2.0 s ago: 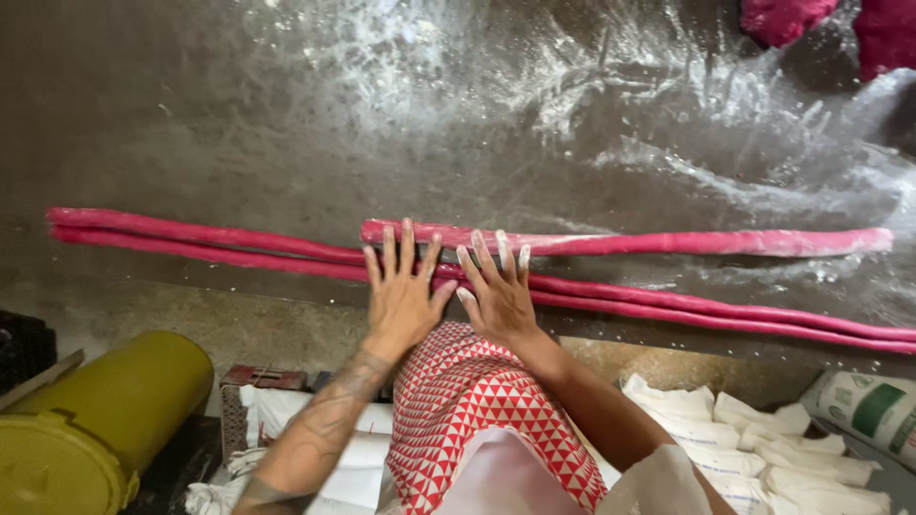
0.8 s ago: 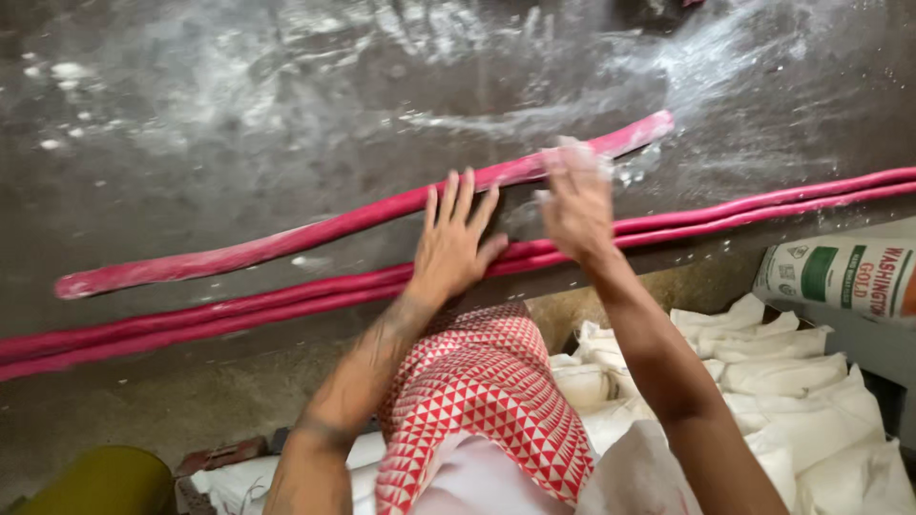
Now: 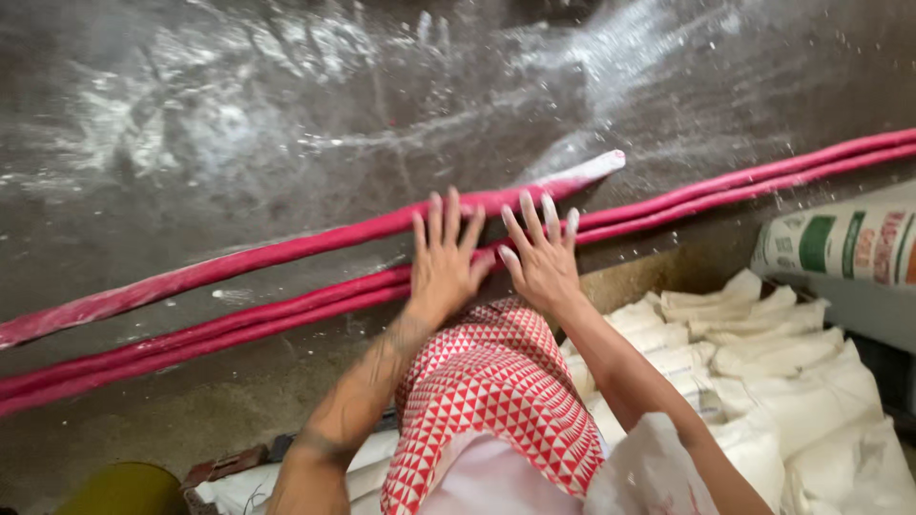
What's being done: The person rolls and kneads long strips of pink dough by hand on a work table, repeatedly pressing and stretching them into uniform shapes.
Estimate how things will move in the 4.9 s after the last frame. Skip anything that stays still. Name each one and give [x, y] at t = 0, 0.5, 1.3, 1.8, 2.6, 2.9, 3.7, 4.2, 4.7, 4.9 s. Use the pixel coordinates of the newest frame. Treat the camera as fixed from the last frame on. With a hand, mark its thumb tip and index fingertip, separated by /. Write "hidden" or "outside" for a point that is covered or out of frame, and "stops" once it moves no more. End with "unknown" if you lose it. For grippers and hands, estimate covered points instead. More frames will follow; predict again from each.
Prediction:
long pink dough rope: [301, 248] [309, 204] [340, 194] [370, 247] [303, 265] [266, 257] [258, 283] [219, 245] [259, 273] [247, 238]
left hand: [495, 257]/[481, 206] [487, 152]/[478, 91] [534, 106]/[515, 53] [586, 178]/[569, 129] [475, 276]/[452, 241] [215, 254]/[170, 225] [297, 308]/[262, 260] [302, 226]/[281, 173] [422, 217]/[374, 164] [372, 125]/[317, 78]
right hand: [501, 251]/[507, 207] [499, 114]/[495, 55] [552, 91]/[561, 29] [593, 178]/[614, 129] [569, 257]/[571, 212] [367, 271]/[347, 224] [412, 283]/[407, 239] [404, 131]/[406, 78] [494, 214]/[494, 169] [473, 96]/[476, 37]

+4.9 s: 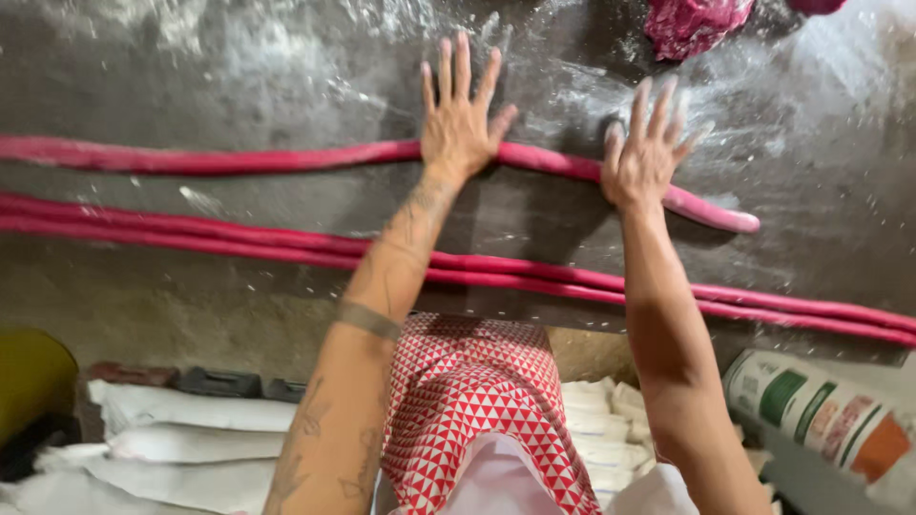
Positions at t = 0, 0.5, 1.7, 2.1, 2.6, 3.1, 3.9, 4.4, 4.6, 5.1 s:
long pink dough rope: [351, 154] [365, 232] [411, 215] [461, 215] [499, 267] [529, 248] [500, 229] [387, 240] [346, 210] [323, 181]
left hand: [515, 111]/[494, 48] [508, 302]/[505, 252] [624, 217]/[615, 158] [627, 245]/[634, 189] [745, 276]/[744, 223] [723, 307]/[757, 261] [780, 254]/[790, 200] [502, 364]/[491, 339] [370, 401]/[357, 377] [174, 379]/[165, 354]
right hand: [608, 130]/[637, 83] [583, 296]/[599, 255] [683, 227]/[716, 191] [712, 210]/[749, 161] [750, 272]/[789, 232] [767, 287]/[794, 240] [794, 232]/[828, 189] [533, 331]/[542, 287] [425, 233]/[438, 183] [384, 256]/[386, 214]

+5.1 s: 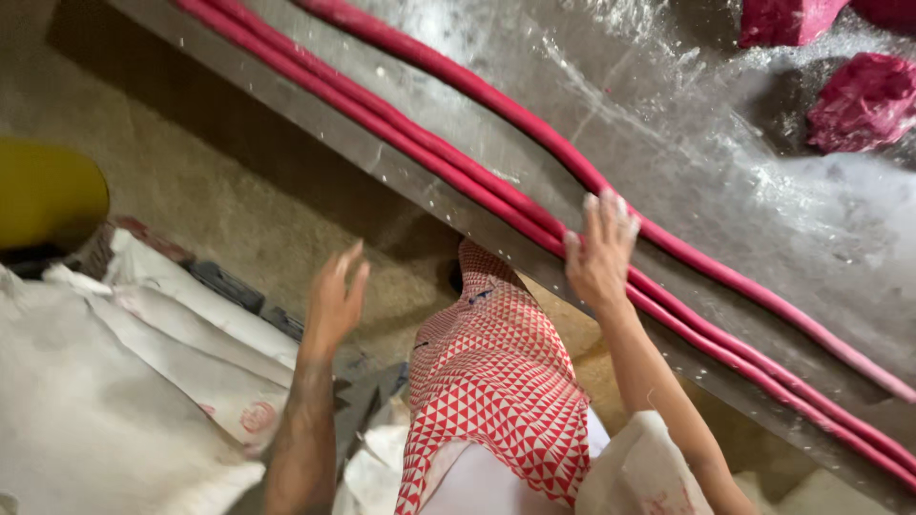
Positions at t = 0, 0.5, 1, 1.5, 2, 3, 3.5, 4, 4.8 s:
long pink dough rope: [558, 147] [629, 219] [611, 183] [604, 201] [572, 163] [539, 159] [523, 155] [494, 148] [487, 134]
left hand: [363, 268]/[358, 244] [419, 135]/[416, 88] [435, 41]/outside [385, 144]/[398, 88] outside [334, 29]/outside outside [235, 45]/outside [248, 61]/outside
right hand: [573, 233]/[595, 196] [576, 227]/[604, 190] [478, 42]/outside [421, 177]/[449, 143] [431, 19]/outside [366, 87]/[398, 46] outside [269, 87]/[305, 43] [265, 75]/[293, 32]

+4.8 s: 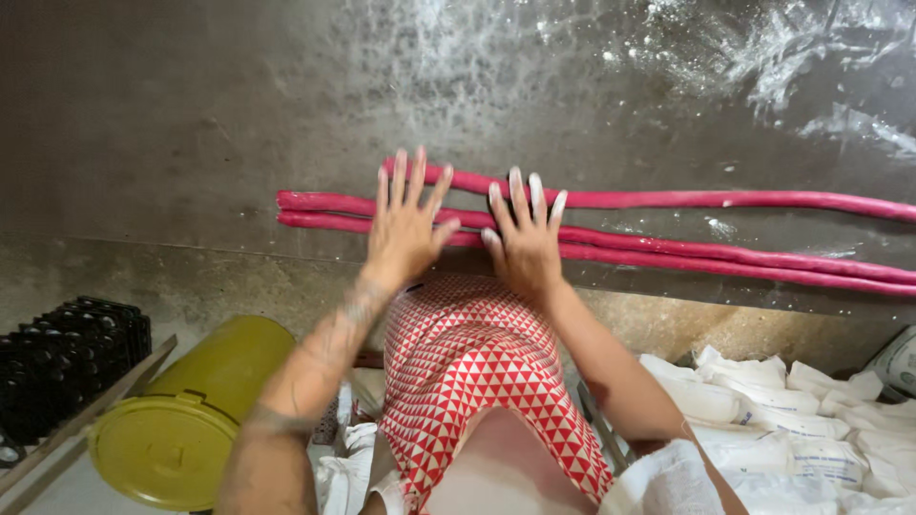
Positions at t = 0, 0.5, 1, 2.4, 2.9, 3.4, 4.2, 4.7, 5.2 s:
long pink dough rope: [751, 199] [760, 193] [795, 219] [792, 207] [758, 182] [777, 203] [808, 208] [826, 224] [823, 188]
left hand: [461, 226]/[453, 169] [485, 83]/[475, 14] [483, 247]/[482, 192] [740, 254]/[750, 201] [670, 151]/[663, 95] [586, 206]/[583, 153] [566, 173]/[557, 118] [549, 249]/[536, 199] [570, 110]/[556, 47]
right hand: [482, 232]/[494, 186] [509, 91]/[542, 38] [522, 263]/[543, 222] [778, 249]/[796, 201] [726, 165]/[756, 114] [666, 205]/[694, 156] [610, 188]/[642, 135] [602, 275]/[613, 224] [610, 128]/[649, 72]

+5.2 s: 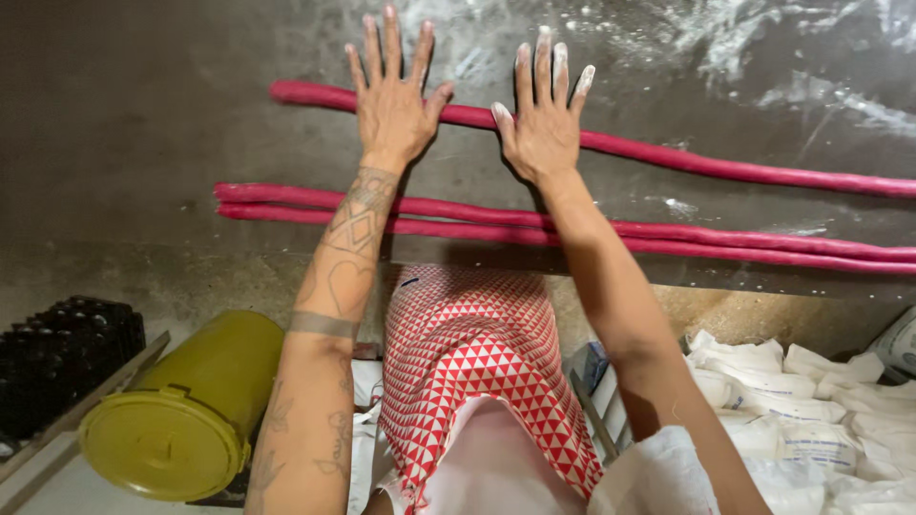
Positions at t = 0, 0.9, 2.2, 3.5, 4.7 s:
long pink dough rope: [694, 163] [693, 164] [659, 215] [720, 208] [671, 257]
left hand: [453, 89]/[428, 23] [410, 65]/outside [392, 270]/[371, 211] [678, 308]/[694, 250] [515, 292]/[503, 244]
right hand: [494, 107]/[528, 49] [497, 106]/[518, 52] [457, 276]/[457, 227] [734, 264]/[776, 226] [567, 304]/[580, 256]

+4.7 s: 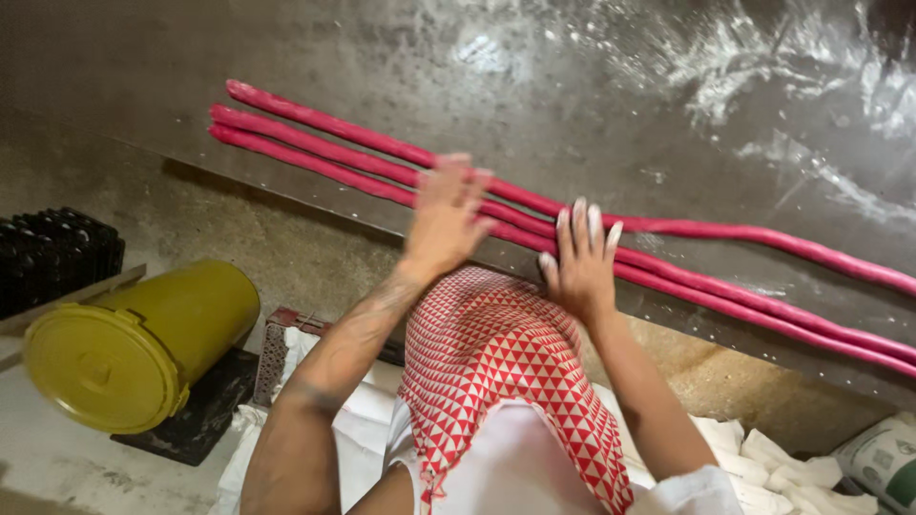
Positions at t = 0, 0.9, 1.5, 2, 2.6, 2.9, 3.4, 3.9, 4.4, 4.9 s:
long pink dough rope: [651, 225] [671, 207] [718, 231] [728, 215] [723, 220] [708, 222] [739, 240] [749, 224] [759, 225] [819, 237]
left hand: [493, 230]/[493, 178] [424, 122]/[417, 69] [425, 151]/[426, 100] [435, 157]/[418, 93] [356, 125]/[347, 82] [351, 119]/[358, 88] [485, 203]/[500, 189] [643, 267]/[663, 258] [679, 206]/[689, 159] [732, 258]/[742, 209]
right hand: [540, 253]/[565, 207] [496, 176]/[525, 129] [486, 220]/[510, 173] [509, 204]/[530, 159] [523, 209]/[546, 168] [541, 216]/[564, 179] [550, 338]/[571, 329] [565, 426]/[565, 427] [743, 331]/[757, 320] [820, 256]/[857, 223]

